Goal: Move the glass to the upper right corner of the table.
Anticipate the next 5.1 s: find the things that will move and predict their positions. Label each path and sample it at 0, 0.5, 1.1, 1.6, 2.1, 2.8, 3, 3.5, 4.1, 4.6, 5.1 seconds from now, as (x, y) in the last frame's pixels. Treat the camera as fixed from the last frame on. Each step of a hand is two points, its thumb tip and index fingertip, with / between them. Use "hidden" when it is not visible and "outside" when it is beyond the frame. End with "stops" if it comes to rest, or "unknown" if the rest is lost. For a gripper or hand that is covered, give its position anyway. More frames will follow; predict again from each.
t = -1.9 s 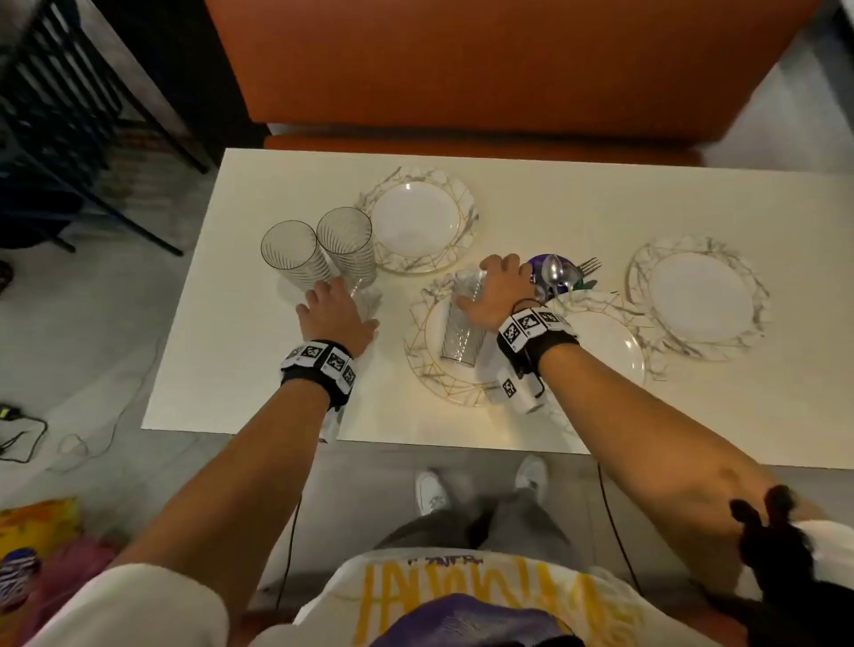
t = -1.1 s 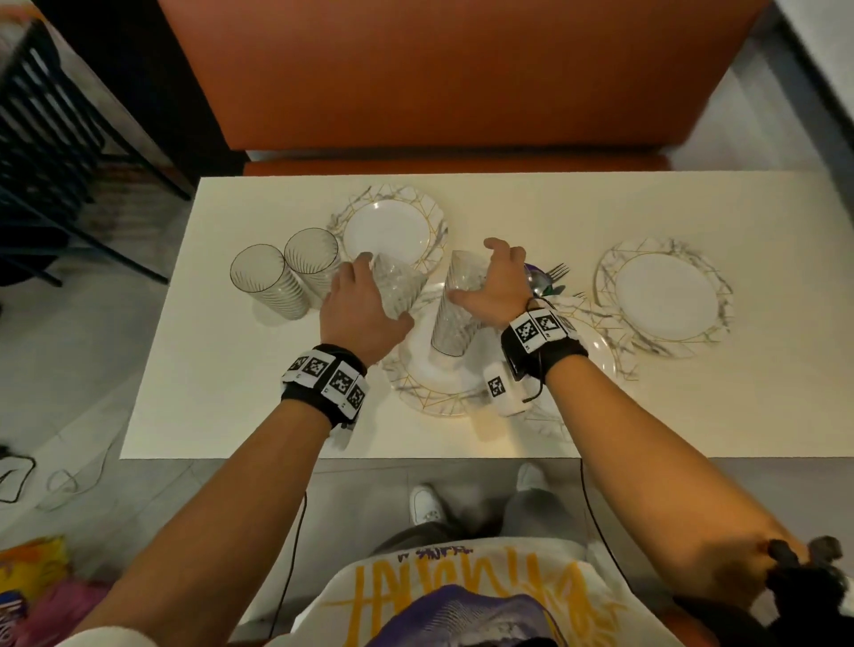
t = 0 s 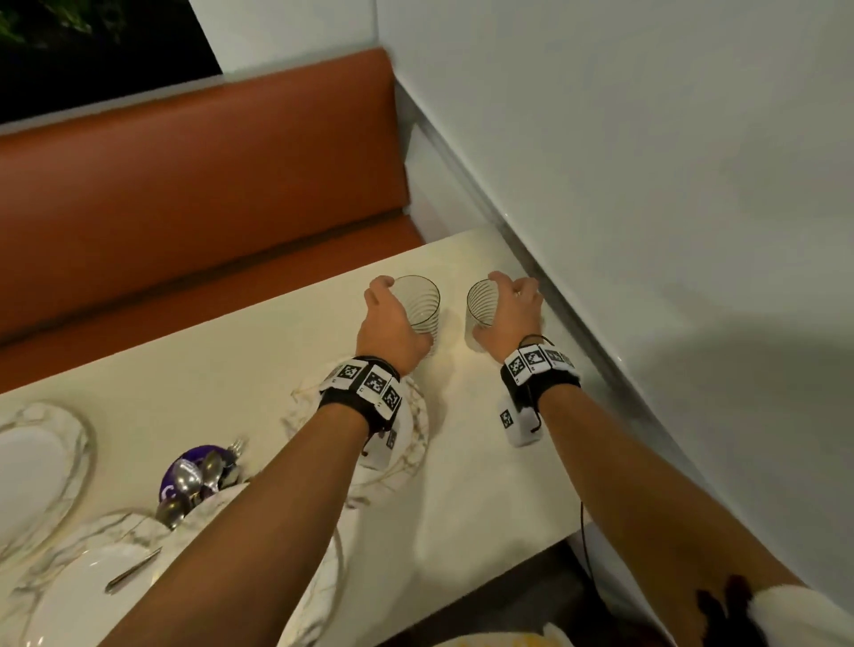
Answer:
ribbed clear glass: (416, 307) (451, 279) (459, 276) stops
ribbed clear glass: (482, 311) (495, 260) (501, 248) (507, 253) stops
ribbed clear glass: outside outside outside outside outside outside outside (262, 384) (471, 326) (482, 309) (482, 317)
ribbed clear glass: outside outside outside outside outside outside outside (328, 375) (522, 316) (527, 294) (527, 300)
left hand: (430, 339)/(394, 288) (463, 310)/(435, 260) (459, 312)/(420, 253) (183, 419)/(193, 405) outside outside outside (264, 419)/(226, 347) (488, 351)/(448, 306) (507, 331)/(460, 293) (446, 355)/(423, 329)
right hand: (479, 328)/(493, 279) (490, 276)/(516, 231) (503, 266)/(511, 214) (239, 390)/(221, 385) outside outside outside (308, 404)/(338, 332) (508, 333)/(541, 289) (516, 313)/(545, 267) (519, 307)/(516, 264)

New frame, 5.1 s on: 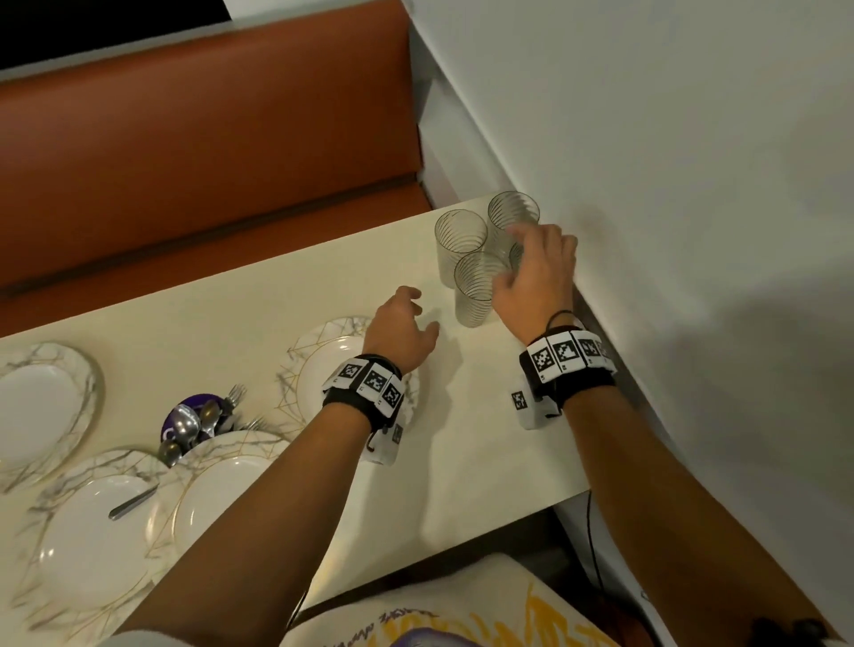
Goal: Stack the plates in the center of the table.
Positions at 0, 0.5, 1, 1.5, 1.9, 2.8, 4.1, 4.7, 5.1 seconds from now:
white marbled plate with gold lines: (336, 376) (336, 376) (362, 382) (276, 339) (179, 424) (59, 441) hidden hidden hidden
white marbled plate with gold lines: (227, 504) (227, 504) (227, 504) (227, 504) (227, 504) (263, 473) (117, 420) outside outside
left hand: (436, 323)/(416, 296) (270, 402)/(277, 393) (209, 443)/(217, 430) (147, 408)/(159, 407) (62, 461)/(68, 455) outside (29, 445)/outside outside outside
right hand: (511, 278)/(511, 233) (385, 380)/(379, 358) (399, 395)/(425, 375) (323, 325)/(325, 310) (221, 421)/(246, 409) (320, 407)/(332, 394) (213, 377)/(220, 348) (150, 517)/(178, 479) (154, 517)/(186, 490)

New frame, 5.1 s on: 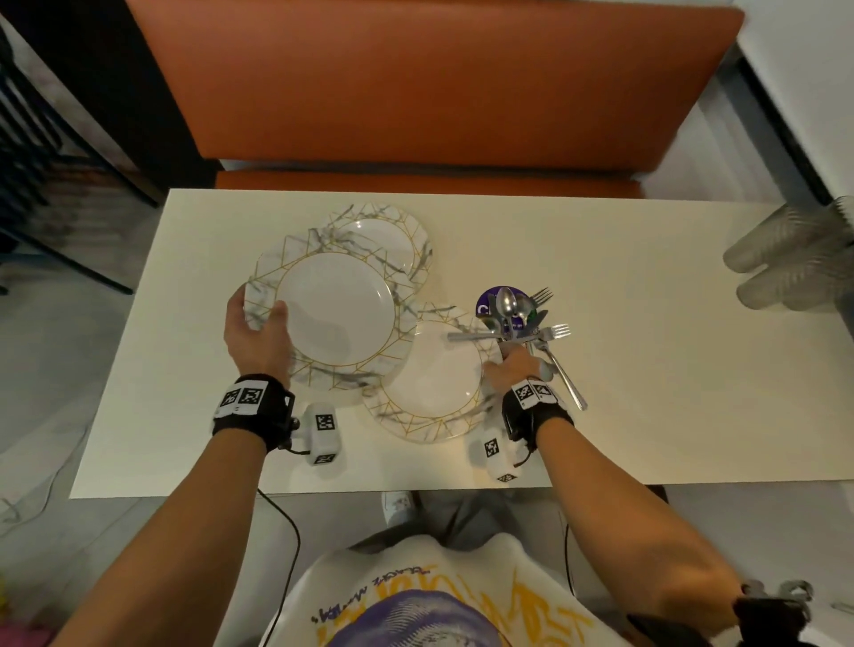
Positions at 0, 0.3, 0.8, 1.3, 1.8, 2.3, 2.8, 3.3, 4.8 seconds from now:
white marbled plate with gold lines: (334, 310) (328, 291) (346, 280) (349, 303) hidden hidden hidden hidden hidden
white marbled plate with gold lines: (434, 371) (438, 364) (503, 307) (432, 305) (365, 286) (303, 278) (292, 273) (316, 256) hidden
white marbled plate with gold lines: (376, 245) (376, 245) (376, 245) (376, 245) (376, 245) (377, 248) (394, 250) (468, 226) (668, 354)
left hand: (280, 304)/(251, 283) (273, 287)/(245, 266) (295, 271)/(268, 245) (324, 297)/(319, 273) (317, 285)/(285, 271) (252, 282)/(217, 273) (239, 278)/(204, 271) (266, 251)/(238, 233) (635, 318)/(611, 295)
right hand: (488, 365)/(500, 356) (500, 348)/(497, 355) (579, 277)/(565, 277) (508, 291)/(506, 289) (435, 272)/(435, 259) (423, 263)/(441, 255) (438, 246)/(452, 239) (527, 203)/(528, 192) (720, 370)/(751, 360)

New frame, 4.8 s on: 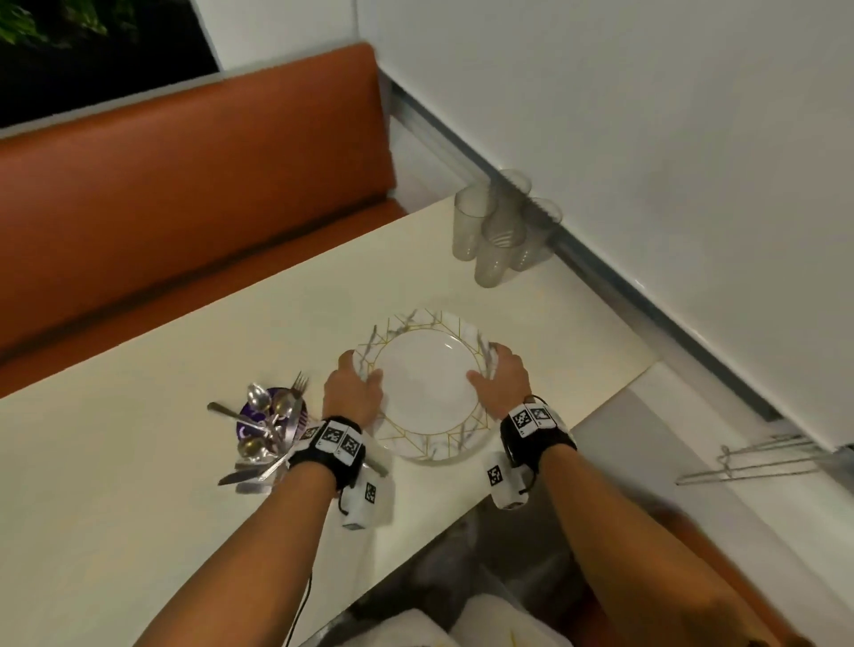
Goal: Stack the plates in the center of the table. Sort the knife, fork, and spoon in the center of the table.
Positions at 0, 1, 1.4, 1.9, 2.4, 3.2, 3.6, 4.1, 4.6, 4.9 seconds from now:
white marbled plate with gold lines: (426, 382) (524, 343) (532, 333) (541, 332) stops
silver table knife: hidden hidden hidden hidden (298, 441) (294, 409) (275, 366) (185, 428) (183, 491) (174, 501)
silver table knife: hidden (297, 483) (297, 483) (297, 483) (297, 483) (297, 483) (297, 483) (297, 483) (253, 494) (252, 501)
left hand: (376, 370)/(352, 355) (485, 335)/(459, 330) (485, 331)/(475, 331) (409, 352)/(416, 347) (254, 435)/(261, 430) (272, 450)/(277, 440) (228, 416)/(246, 408) (190, 434)/(208, 427) (187, 502)/(204, 486) (178, 507)/(194, 492)
right hand: (469, 374)/(493, 347) (558, 342)/(576, 322) (568, 331)/(587, 316) (503, 333)/(497, 317) (325, 402)/(319, 402) (311, 378)/(309, 378) (291, 325)/(291, 321) (215, 390)/(213, 385) (282, 492)/(280, 491) (290, 497)/(280, 494)

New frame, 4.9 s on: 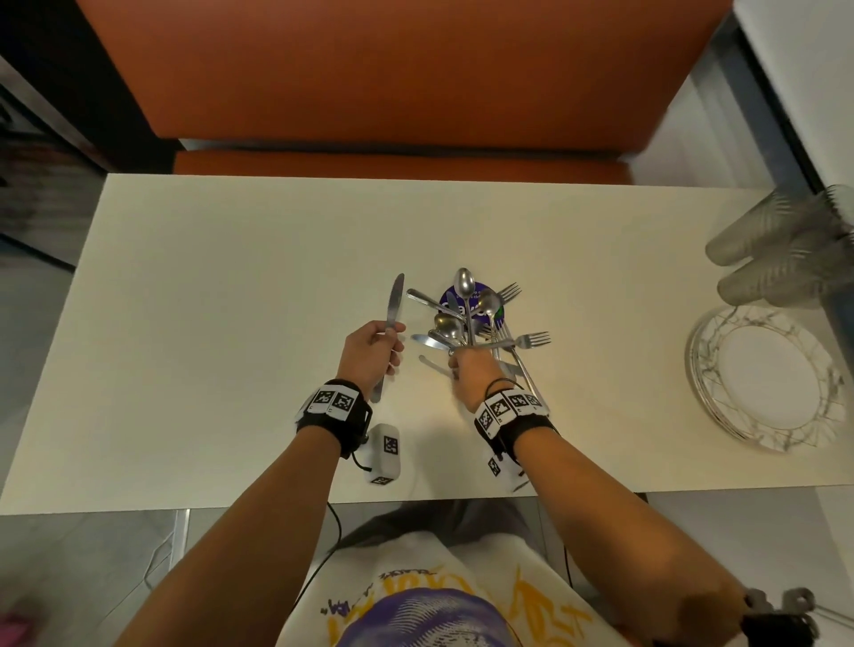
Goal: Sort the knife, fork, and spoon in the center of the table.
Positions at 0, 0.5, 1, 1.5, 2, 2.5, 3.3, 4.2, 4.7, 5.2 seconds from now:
silver table knife: (390, 330) (401, 317) (362, 296) (358, 273) (386, 275) (400, 286) (442, 278) (420, 300) (410, 301) (396, 293)
silver table knife: (440, 367) (436, 302) (427, 290) (401, 291) (402, 270) (407, 284) (445, 273) hidden hidden hidden
left hand: (387, 336)/(401, 332) (424, 320)/(414, 323) (388, 302)/(379, 294) (378, 267)/(372, 273) (384, 274)/(398, 269) (401, 280)/(413, 284) (436, 274)/(459, 289) (415, 316)/(421, 330) (405, 314)/(411, 331) (391, 308)/(399, 324)
right hand: (461, 382)/(452, 375) (441, 290)/(445, 298) (464, 288)/(463, 282) (421, 329)/(427, 315) (414, 313)/(415, 302) (427, 261)/(434, 260) (461, 241)/(460, 241) (489, 321)/(483, 318) (472, 324)/(477, 318) (441, 299)/(452, 305)

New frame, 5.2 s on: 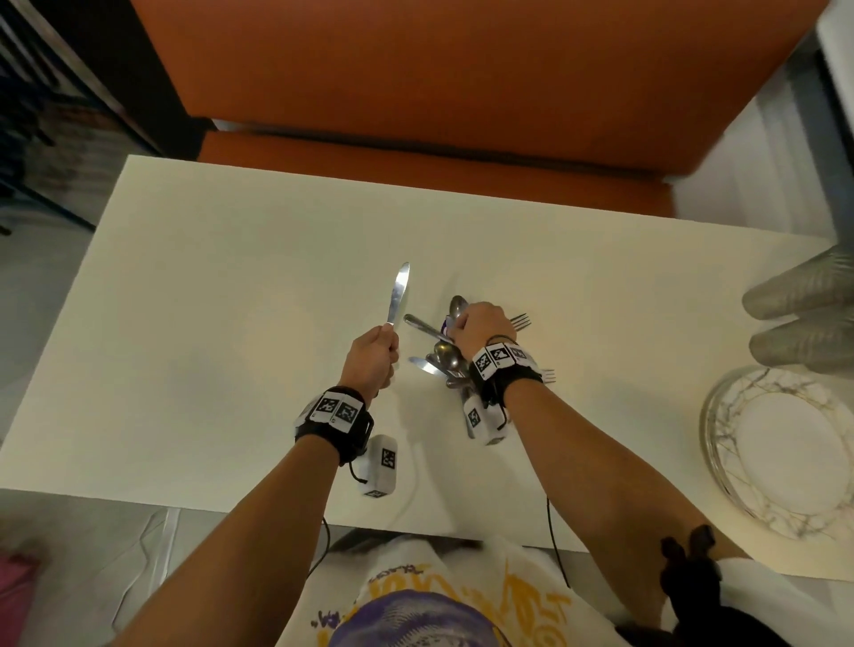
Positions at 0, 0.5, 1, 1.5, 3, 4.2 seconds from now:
silver table knife: (392, 317) (393, 312) (395, 297) (424, 291) (430, 323) (372, 349)
silver table knife: (432, 331) (451, 303) (463, 278) (463, 302) (442, 300) hidden
silver table knife: (434, 370) (434, 370) (434, 370) (434, 370) (434, 370) (422, 391)
left hand: (387, 330)/(392, 350) (390, 324)/(397, 344) (389, 305)/(401, 329) (419, 299)/(430, 321) (434, 319)/(446, 335) (369, 357)/(373, 373)
right hand: (444, 323)/(455, 330) (453, 290)/(455, 299) (476, 245)/(463, 244) (480, 247)/(451, 249) (444, 260)/(460, 248) (434, 381)/(434, 369)

